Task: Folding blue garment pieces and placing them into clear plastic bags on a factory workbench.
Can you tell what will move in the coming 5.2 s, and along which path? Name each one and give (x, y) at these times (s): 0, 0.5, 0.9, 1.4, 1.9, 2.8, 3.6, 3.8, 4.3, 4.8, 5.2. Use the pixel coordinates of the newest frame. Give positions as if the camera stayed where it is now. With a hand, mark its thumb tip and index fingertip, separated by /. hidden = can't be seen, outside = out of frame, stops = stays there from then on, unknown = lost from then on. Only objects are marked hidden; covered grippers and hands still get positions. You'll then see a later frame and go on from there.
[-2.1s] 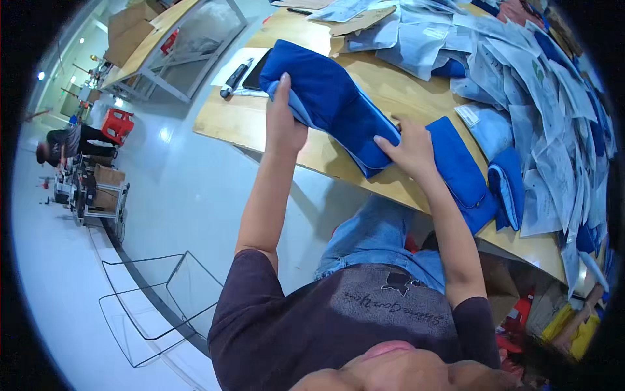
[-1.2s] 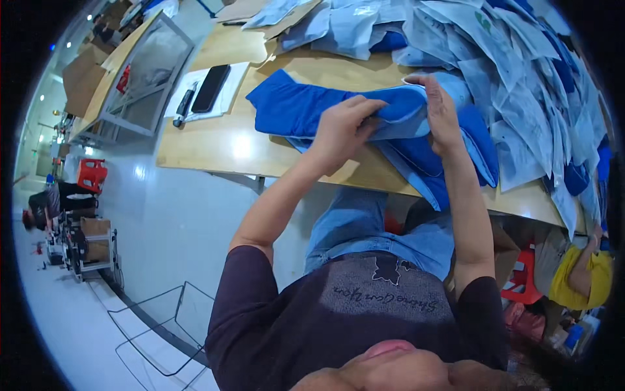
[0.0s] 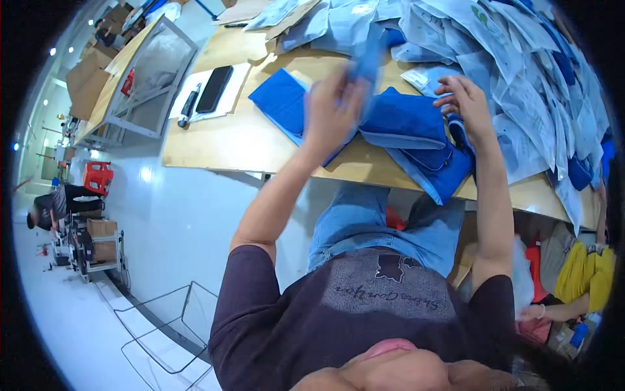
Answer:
blue padded fabric strip with light blue lining: (376, 115) (383, 116) (359, 112) (343, 128) (332, 143) (330, 131) (283, 88) (293, 112) (284, 93) (290, 92) (290, 92)
blue padded fabric strip with zipper: (439, 168) (439, 168) (439, 168) (439, 168) (439, 168) (439, 168) (439, 168) (439, 168) (439, 168) (419, 131) (439, 155)
left hand: (366, 91)/(362, 83) (322, 119)/(315, 109) (294, 99)/(303, 100) (297, 132)/(305, 113) (309, 141)/(296, 122) (314, 114)/(298, 107) (259, 68)/(235, 64) (275, 113)/(242, 105) (312, 98)/(300, 85) (365, 145)/(379, 113) (398, 114)/(401, 109)
right hand: (446, 78)/(436, 81) (433, 113)/(433, 113) (415, 126)/(418, 118) (370, 170)/(372, 149) (375, 210)/(376, 206) (359, 122)/(361, 101) (310, 87)/(315, 74) (322, 137)/(325, 107) (329, 110)/(321, 92) (428, 165)/(438, 144) (438, 182)/(448, 165)

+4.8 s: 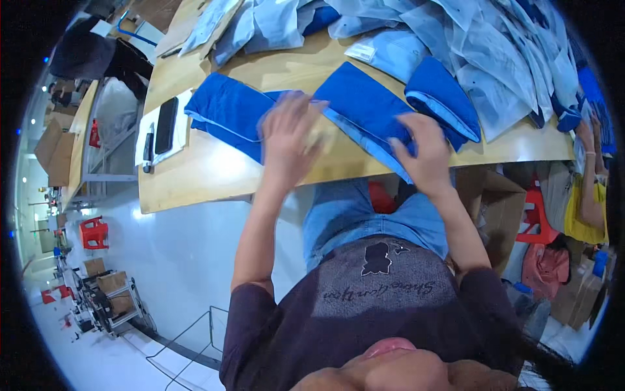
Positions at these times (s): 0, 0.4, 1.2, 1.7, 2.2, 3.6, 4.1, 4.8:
blue padded fabric strip with light blue lining: (232, 112) (232, 112) (232, 112) (232, 112) (232, 112) (256, 75) (254, 63) (244, 86)
blue padded fabric strip with light blue lining: (283, 100) (283, 100) (283, 100) (283, 100) (283, 100) (277, 83) (277, 88) (276, 98)
blue padded fabric strip with zipper: (369, 115) (406, 135) (390, 147) (369, 155) (226, 131) (245, 109) (234, 97) (221, 120)
blue padded fabric strip with light blue lining: (444, 100) (444, 100) (444, 100) (444, 100) (444, 100) (444, 100) (444, 100) (426, 107)
left hand: (323, 141)/(325, 105) (349, 98)/(351, 91) (381, 158)/(390, 137) (319, 117)/(311, 86) (187, 116)/(160, 122) (229, 110)/(202, 112) (238, 103)/(215, 92) (409, 143)/(378, 91)
right hand: (396, 144)/(401, 118) (413, 157)/(419, 136) (445, 163)/(448, 150) (445, 160)/(453, 129) (282, 122)/(282, 114) (280, 90)/(285, 86) (251, 99)/(251, 80) (448, 117)/(445, 108)

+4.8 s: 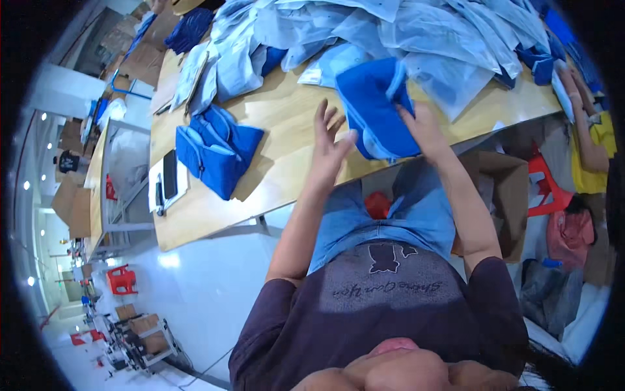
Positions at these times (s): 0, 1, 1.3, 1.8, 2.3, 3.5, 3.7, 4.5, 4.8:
blue padded fabric strip with light blue lining: (378, 108) (340, 132) (325, 136) (362, 127) (353, 151) (344, 125) (347, 123) (359, 131) (359, 130)
left hand: (361, 145)/(327, 107) (290, 184)/(258, 168) (307, 151)/(264, 142) (259, 154)/(258, 142) (243, 180)/(231, 168) (328, 125)/(322, 107) (333, 116)/(319, 91) (327, 147)/(322, 119) (349, 156)/(352, 127)
right hand: (400, 110)/(397, 102) (336, 148)/(328, 132) (327, 113)/(320, 102) (447, 70)/(444, 68) (475, 90)/(466, 83) (382, 102)/(369, 80) (401, 114)/(389, 100) (415, 106)/(413, 96) (408, 117)/(399, 102)

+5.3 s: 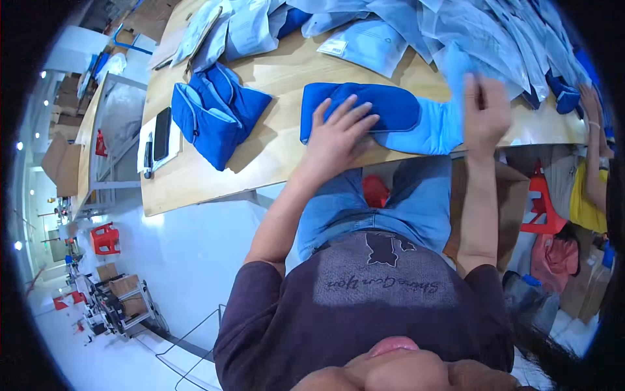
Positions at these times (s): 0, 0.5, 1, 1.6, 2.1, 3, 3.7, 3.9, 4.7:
blue padded fabric strip with light blue lining: (386, 117) (383, 113) (303, 112) (189, 123) stops
blue padded fabric strip with light blue lining: hidden hidden hidden hidden hidden (343, 84) (403, 196) (390, 205) (422, 197)
frosted plastic bag with green logo: hidden hidden hidden hidden hidden (337, 80) (418, 198) (402, 209) (429, 207)
left hand: (369, 141)/(377, 116) (341, 115)/(323, 108) (213, 109)/(204, 97) (172, 139)/(160, 142) (178, 136)/(168, 137) (329, 90)/(325, 76) (362, 171)/(354, 155) (393, 203)/(391, 201) (442, 239)/(435, 239)
right hand: (465, 82)/(470, 72) (422, 102)/(430, 82) (342, 116)/(330, 92) (198, 133)/(181, 122) (215, 128)/(208, 122) (382, 150)/(378, 133) (431, 200)/(431, 202) (401, 222)/(406, 224) (432, 205)/(430, 197)

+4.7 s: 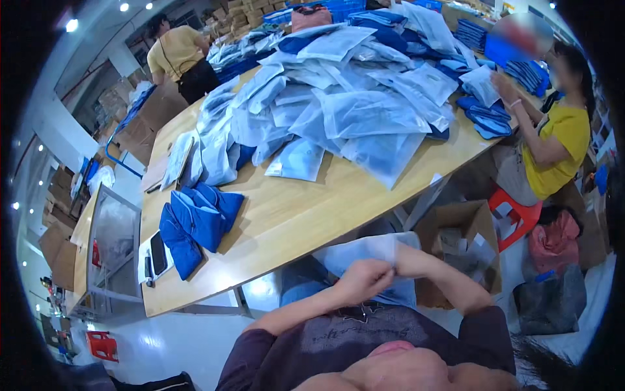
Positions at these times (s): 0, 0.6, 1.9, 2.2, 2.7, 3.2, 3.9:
blue padded fabric strip with light blue lining: (366, 256) (473, 277) (291, 185) (289, 215) (287, 215) (299, 214) (300, 223)
frosted plastic bag with green logo: (369, 259) (419, 267) hidden hidden hidden hidden hidden
left hand: (389, 278)/(383, 280) (375, 261)/(375, 249) (261, 240)/(251, 223) (254, 257)/(245, 245) (269, 245)/(252, 224) (264, 248)/(270, 229) (269, 246)/(262, 238)
right hand: (373, 257)/(369, 252) (479, 270)/(481, 261) (328, 210)/(307, 201) (352, 210)/(339, 204) (309, 207)/(297, 196) (359, 199)/(350, 191) (322, 211)/(314, 194)

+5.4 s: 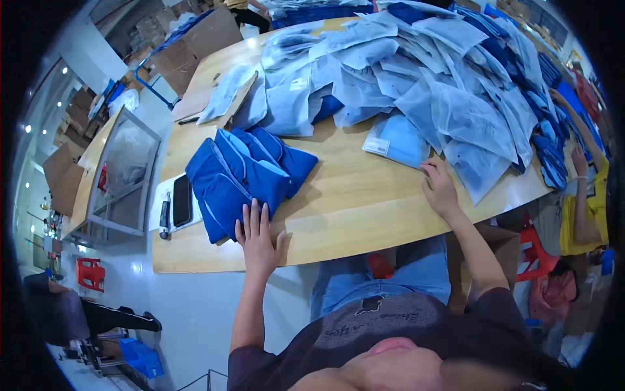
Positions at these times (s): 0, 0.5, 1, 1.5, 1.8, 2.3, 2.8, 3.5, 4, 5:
blue padded fabric strip with light blue lining: (227, 188) (239, 200) stops
frosted plastic bag with white label: (397, 141) (399, 143) (388, 209) (422, 247) (445, 266) (439, 273) (450, 264) (461, 266) (463, 284) (230, 293)
light blue folded fabric strip: (399, 143) (399, 145) (390, 219) (415, 269) (438, 282) (435, 294) (447, 287) (453, 272) (452, 284) (401, 172)
left hand: (284, 233)/(269, 208) (278, 235)/(267, 211) (362, 209)/(363, 202) (378, 258)/(380, 250) (383, 259)/(379, 247) (425, 263)/(423, 268) (445, 245)/(438, 252) (463, 263)/(455, 267) (468, 301)/(469, 289) (219, 311)/(208, 285)
right hand: (423, 183)/(420, 169) (409, 164)/(407, 149) (417, 241)/(414, 226) (465, 212)/(465, 200) (458, 275)/(455, 273) (432, 291)/(439, 287) (451, 262)/(459, 261) (476, 272)/(477, 271) (447, 294)/(444, 290) (435, 195)/(439, 171)

